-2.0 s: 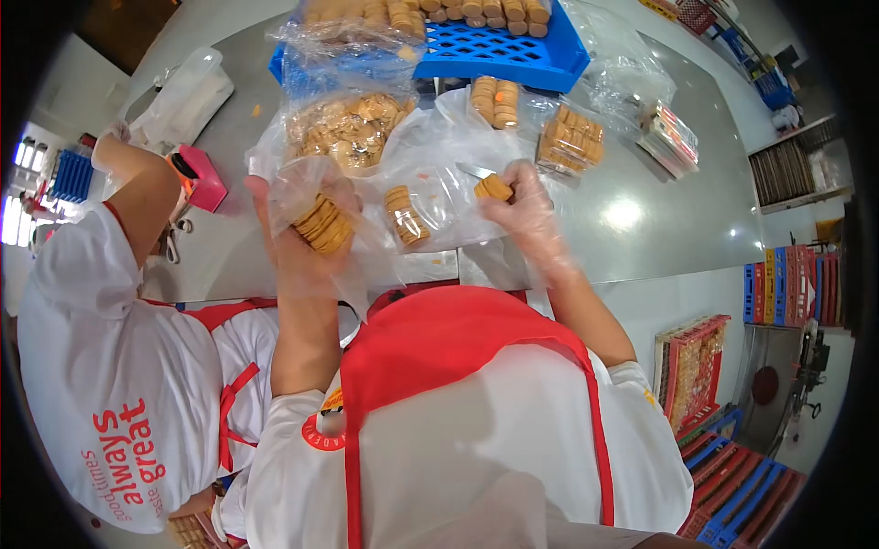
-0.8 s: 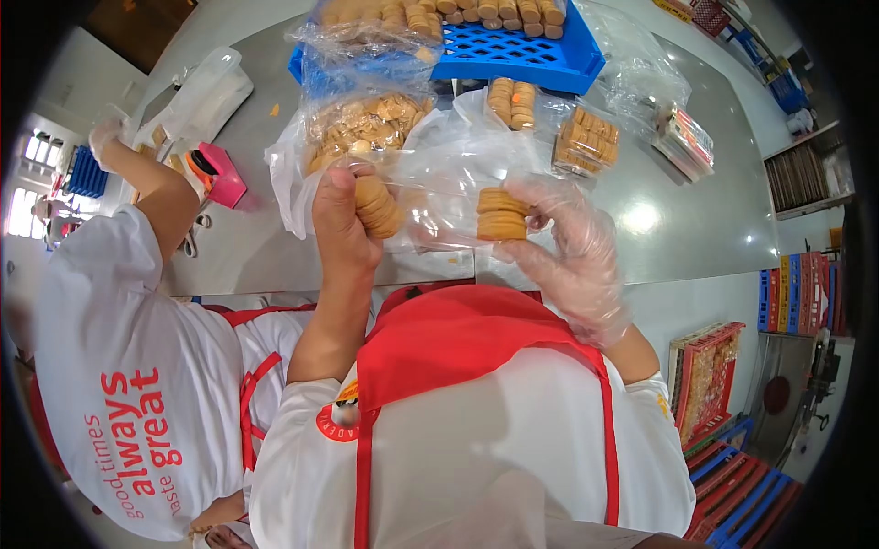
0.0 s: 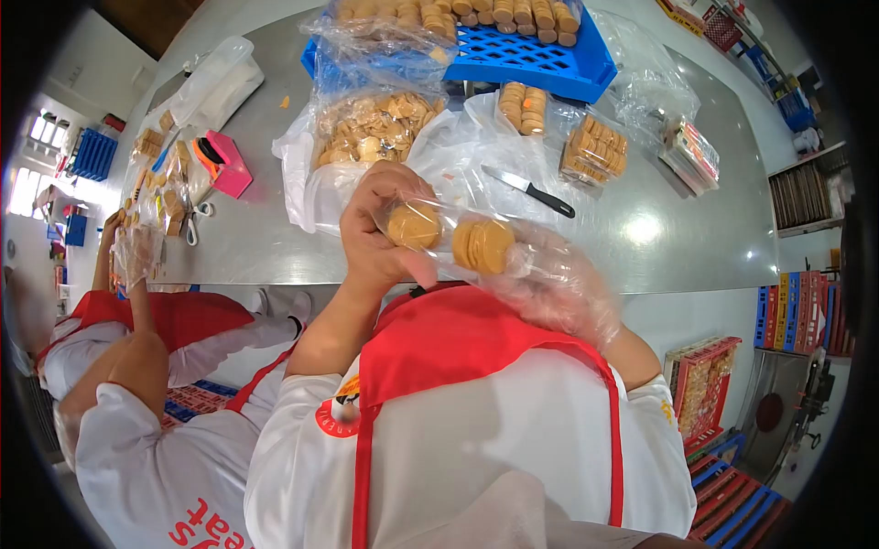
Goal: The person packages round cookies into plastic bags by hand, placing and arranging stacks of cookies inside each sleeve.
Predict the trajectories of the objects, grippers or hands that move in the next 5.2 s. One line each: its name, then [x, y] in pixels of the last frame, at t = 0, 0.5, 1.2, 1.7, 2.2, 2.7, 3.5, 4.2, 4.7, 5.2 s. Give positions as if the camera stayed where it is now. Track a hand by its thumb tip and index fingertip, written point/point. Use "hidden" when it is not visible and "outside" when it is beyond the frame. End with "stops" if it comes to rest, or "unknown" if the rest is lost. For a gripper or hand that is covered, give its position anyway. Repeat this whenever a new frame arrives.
clear plastic bag of cookies: [446, 236] [466, 247] [476, 233] [496, 238] [497, 236] [489, 227] [479, 258] [500, 225] [488, 233] [470, 225]
left hand: [427, 293]/[413, 190] [455, 313]/[443, 199] [479, 233]/[465, 167] [470, 206]/[492, 176] [468, 187]/[492, 183] [477, 284]/[491, 166] [479, 325]/[508, 201] [465, 264]/[456, 208] [468, 245]/[457, 149] [441, 234]/[443, 165]
right hand: [506, 251]/[470, 221] [499, 252]/[470, 240] [600, 218]/[512, 204] [587, 202]/[529, 203] [591, 195]/[525, 197] [587, 188]/[531, 188] [486, 304]/[490, 293] [499, 277]/[506, 274] [486, 284]/[470, 270] [631, 256]/[513, 206]

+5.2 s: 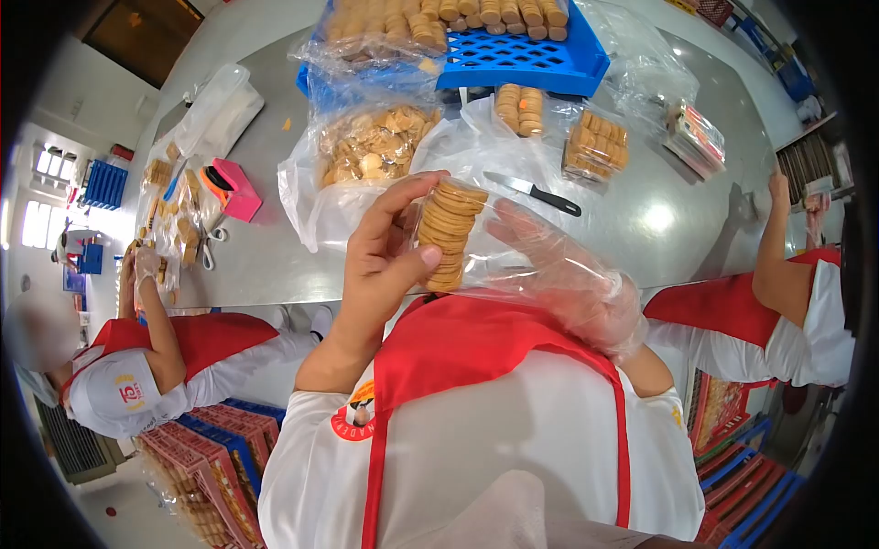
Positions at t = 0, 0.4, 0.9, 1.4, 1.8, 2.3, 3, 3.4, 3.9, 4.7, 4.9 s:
clear plastic bag of cookies: [464, 239] [468, 244] [508, 204] [455, 214] [455, 206] [524, 182] [513, 179] stops
clear cookie bag with orange sticker: [434, 212] [434, 212] [434, 212] [438, 218] [441, 223] [445, 229] [448, 228] [447, 232] [437, 240] stops
left hand: [436, 251]/[432, 182] [425, 242]/[433, 188] [443, 216]/[415, 157] [476, 268]/[452, 162] [478, 262]/[432, 155] [433, 269]/[416, 216] [455, 256]/[437, 195] [457, 258]/[443, 193] [449, 259]/[419, 205] stops
right hand: [622, 261]/[505, 216] [585, 282]/[509, 235] [571, 209]/[541, 185] [524, 196]/[501, 204] [558, 191]/[539, 201] [571, 192]/[552, 179] [612, 232]/[601, 250] [619, 218]/[604, 237] [616, 218]/[603, 239] [604, 219]/[597, 236] [604, 224]/[598, 234]

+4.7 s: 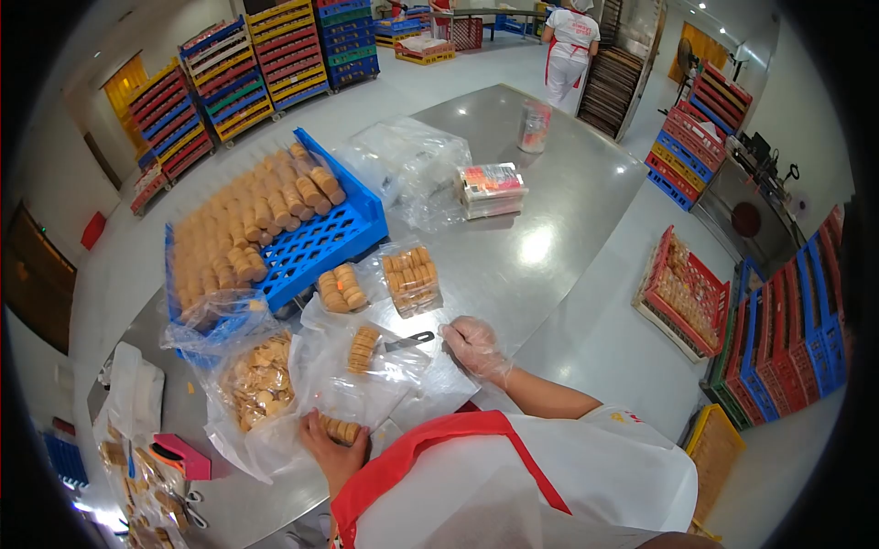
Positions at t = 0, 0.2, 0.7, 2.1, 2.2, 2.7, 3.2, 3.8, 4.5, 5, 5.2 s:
left hand: [363, 434]/[312, 411] [363, 434]/[311, 411] [362, 435]/[311, 411] [333, 442]/[315, 405] [332, 441]/[310, 406] [316, 438]/[304, 411] [313, 430]/[320, 418] [316, 422]/[323, 419] [315, 425]/[319, 428] [338, 432]/[320, 406] [335, 434]/[315, 412]
right hand: [444, 330]/[451, 343] [447, 333]/[451, 342] [452, 339]/[451, 342] [375, 419]/[371, 422] [379, 408]/[366, 410] [365, 423]/[336, 409] [355, 428]/[339, 405] [359, 427]/[341, 400] [362, 428]/[347, 392] [368, 432]/[346, 391] [370, 432]/[351, 386]

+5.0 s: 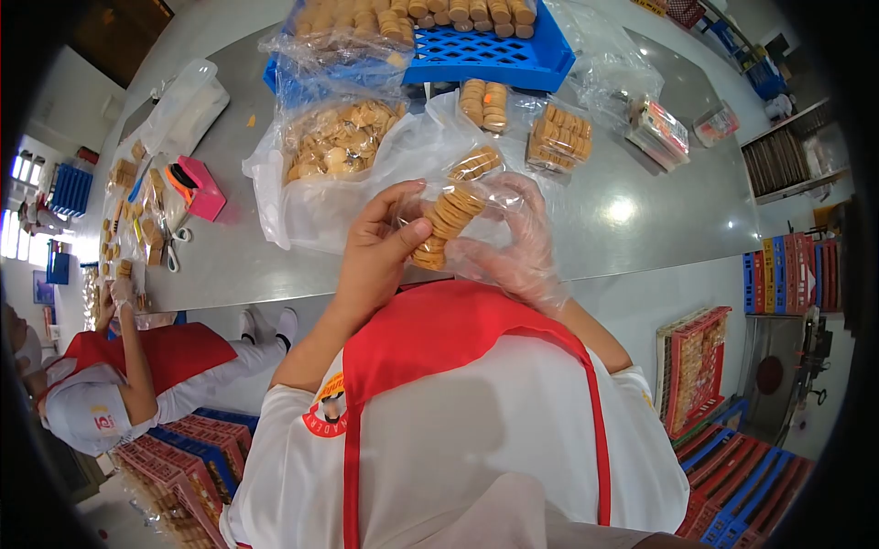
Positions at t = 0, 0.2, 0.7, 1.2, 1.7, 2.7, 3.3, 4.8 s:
clear cookie bag with orange sticker: [449, 225] [448, 226] [441, 234] [336, 195] [318, 189] [288, 197] [298, 190] [297, 197]
small stack of round cookies: [457, 207] [457, 210] [462, 217] [512, 195] [441, 211] [441, 197] [431, 209] [394, 208]
small stack of round cookies: [429, 251] [427, 253] [424, 254] [320, 221] [311, 226] [299, 225] [303, 219] [300, 228]
left hand: [424, 226]/[419, 187] [421, 227]/[411, 189] [420, 225]/[415, 213] [294, 200]/[304, 190] [269, 205]/[301, 186] [274, 197]/[309, 185] [280, 190]/[318, 182] [273, 204]/[301, 193]
right hand: [454, 247]/[469, 187] [453, 249]/[477, 187] [448, 258]/[473, 193] [497, 219]/[518, 176] [449, 223]/[450, 183] [460, 233]/[447, 173] [433, 218]/[428, 206] [407, 227]/[396, 202]

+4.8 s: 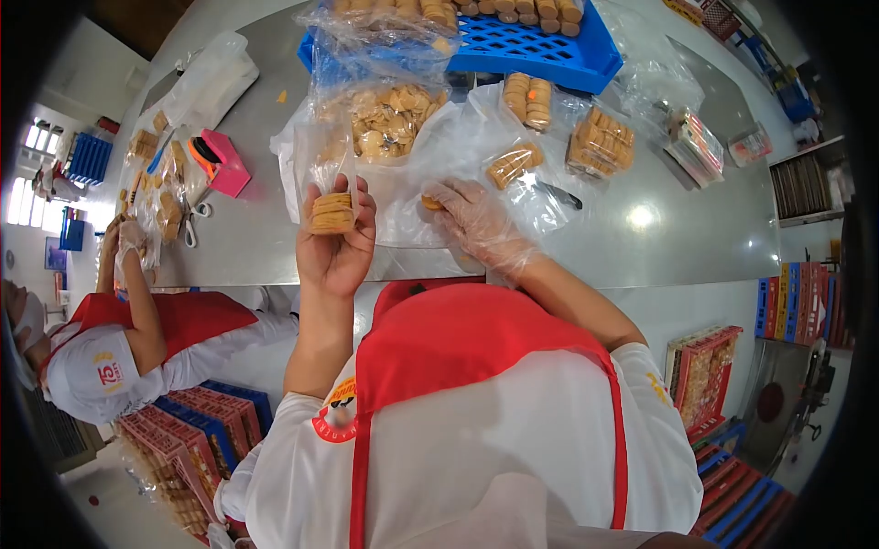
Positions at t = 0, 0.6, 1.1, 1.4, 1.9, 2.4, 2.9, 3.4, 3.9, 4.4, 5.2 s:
clear cookie bag with orange sticker: [331, 181] [343, 178] [343, 183] [347, 184] [364, 183] [402, 209] [451, 243] [460, 253] [453, 235] [432, 212] [451, 209]
small stack of round cookies: [433, 200] [450, 206] [449, 194] [440, 205] stops
small stack of round cookies: [332, 214] [344, 210] [344, 212] [348, 213] [361, 216] [382, 224] [412, 244] [426, 253] [487, 230] [548, 214] [611, 311]
left hand: [305, 187]/[337, 177] [316, 183]/[350, 175] [316, 190]/[344, 181] [320, 194]/[349, 182] [329, 195]/[360, 184] [358, 197]/[368, 185] [428, 254]/[424, 191] [446, 290]/[449, 205] [423, 276]/[419, 187] [384, 259]/[388, 172] [428, 249]/[449, 179]
right hand: [443, 221]/[434, 193] [450, 220]/[447, 196] [442, 216]/[447, 191] [441, 223]/[439, 203] [446, 220]/[444, 190] [474, 212]/[442, 188] [445, 267]/[425, 227] [445, 271]/[428, 226] [501, 252]/[484, 205] [569, 228]/[551, 180] [619, 327]/[612, 292]

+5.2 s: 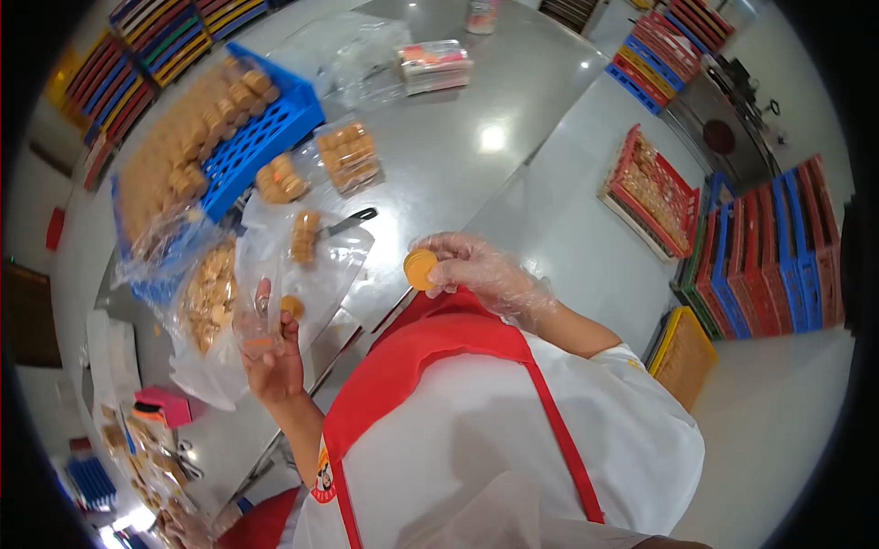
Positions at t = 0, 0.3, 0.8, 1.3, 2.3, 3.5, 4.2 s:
clear cookie bag with orange sticker: [258, 323] [334, 281] [595, 175] [692, 151] [504, 542] hidden hidden
small stack of round cookies: [422, 269] [500, 263] [645, 278] [692, 339] [395, 529] [237, 438] [226, 443]
left hand: [264, 359]/[246, 305] [328, 315]/[323, 259] [595, 218]/[592, 170] [680, 169]/[687, 162] [529, 534]/[511, 544] [236, 449]/[230, 453] [289, 450]/[282, 445]
right hand: [432, 275]/[415, 253] [511, 272]/[490, 246] [649, 284]/[642, 269] [695, 343]/[693, 338] [398, 526]/[387, 531] [247, 445]/[227, 429] [228, 450]/[220, 430]

